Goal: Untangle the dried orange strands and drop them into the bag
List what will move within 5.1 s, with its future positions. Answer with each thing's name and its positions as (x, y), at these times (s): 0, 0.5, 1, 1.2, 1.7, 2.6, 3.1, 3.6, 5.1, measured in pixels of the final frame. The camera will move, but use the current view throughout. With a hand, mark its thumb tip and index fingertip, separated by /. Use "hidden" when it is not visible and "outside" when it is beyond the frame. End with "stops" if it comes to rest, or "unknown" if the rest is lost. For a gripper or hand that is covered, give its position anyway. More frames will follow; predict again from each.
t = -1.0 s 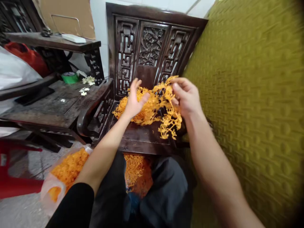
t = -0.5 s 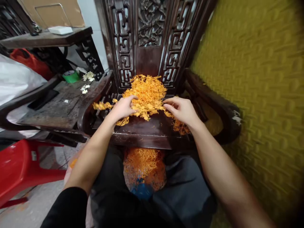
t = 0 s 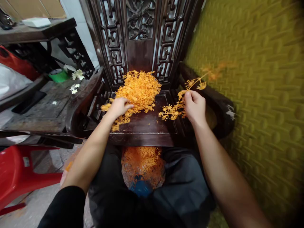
branched orange strand: (183, 101) (152, 118) (150, 115) (155, 119) (153, 118) (152, 124) (149, 125) (152, 126) (157, 118)
small tuft of orange bits: hidden hidden hidden hidden hidden (127, 97) (116, 88) (103, 78) (148, 114)
left hand: (132, 105)/(128, 106) (149, 95)/(145, 87) (157, 102)/(155, 97) (156, 104)/(155, 102) (142, 92)/(146, 90) (134, 92)/(135, 92) (139, 88)/(141, 96) (104, 74)/(109, 83) (155, 99)/(152, 111)
right hand: (187, 91)/(182, 93) (159, 109)/(157, 113) (157, 104)/(158, 97) (152, 106)/(155, 106) (158, 107)/(162, 111) (151, 114)/(154, 120) (150, 114)/(158, 122) (156, 110)/(157, 117) (168, 98)/(168, 98)

